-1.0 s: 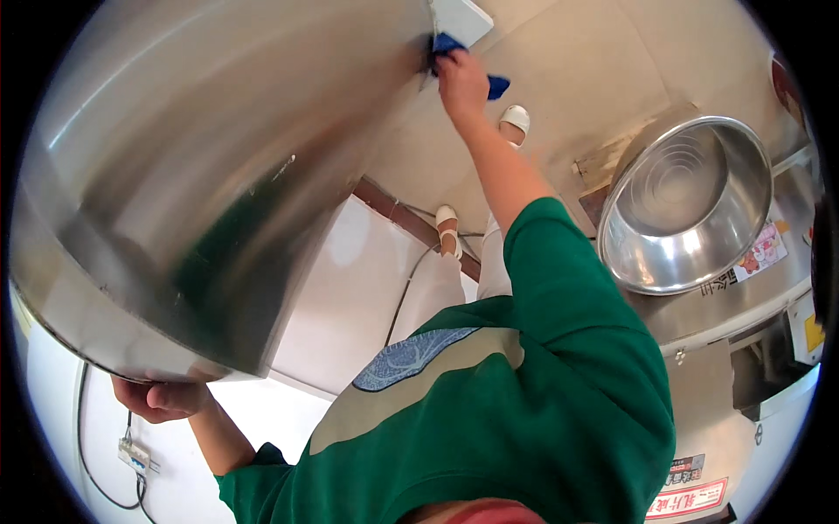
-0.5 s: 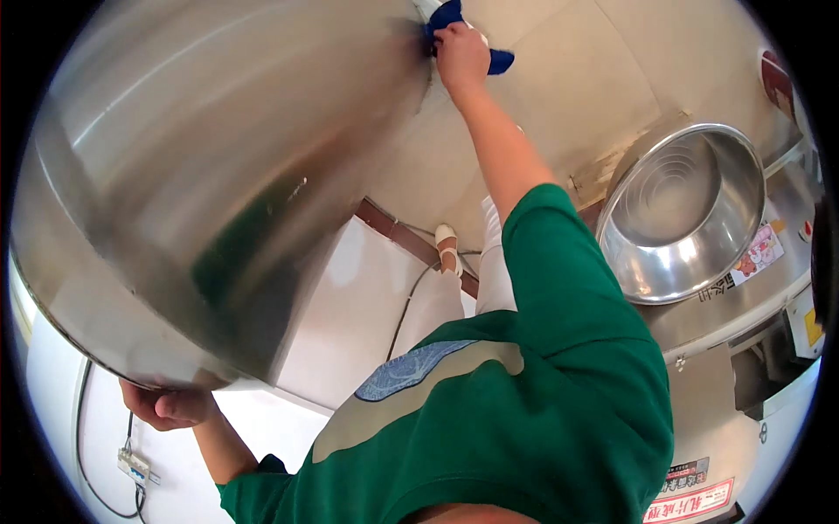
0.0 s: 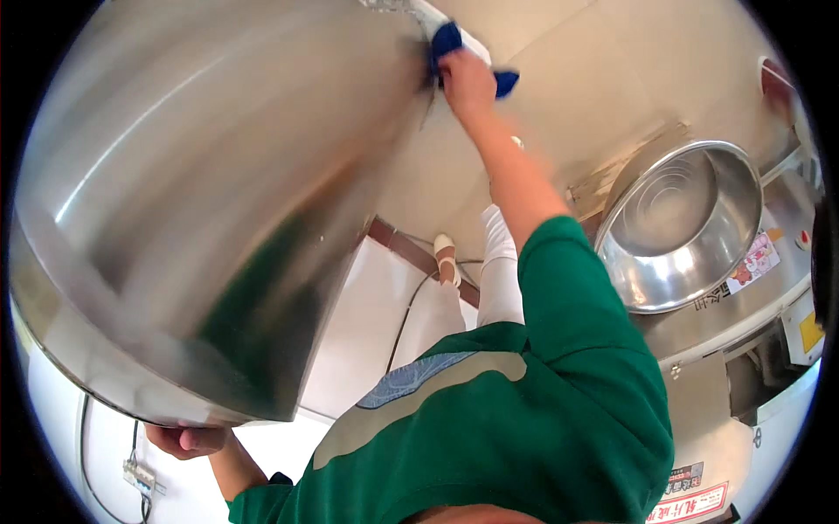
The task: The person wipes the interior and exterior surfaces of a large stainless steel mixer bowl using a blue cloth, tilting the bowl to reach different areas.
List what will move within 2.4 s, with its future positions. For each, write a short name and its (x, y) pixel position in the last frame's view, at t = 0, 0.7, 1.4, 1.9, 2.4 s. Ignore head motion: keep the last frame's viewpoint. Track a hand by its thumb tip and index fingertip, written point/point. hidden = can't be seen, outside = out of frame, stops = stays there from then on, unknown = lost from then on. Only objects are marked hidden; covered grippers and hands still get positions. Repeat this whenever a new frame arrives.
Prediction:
blue cloth: (459, 55) (451, 29) (441, 150) (433, 239) (361, 442)
large stainless steel mixer bowl: (210, 203) (209, 203) (212, 200) (202, 395) (181, 469)
left hand: (183, 438)/(145, 402) (186, 446)/(148, 404) (168, 428)/(123, 381) (171, 390)/(128, 374) (349, 453)/(320, 463)
right hand: (447, 70)/(443, 64) (439, 37)/(437, 33) (424, 150)/(423, 148) (444, 216)/(427, 217) (376, 460)/(358, 436)

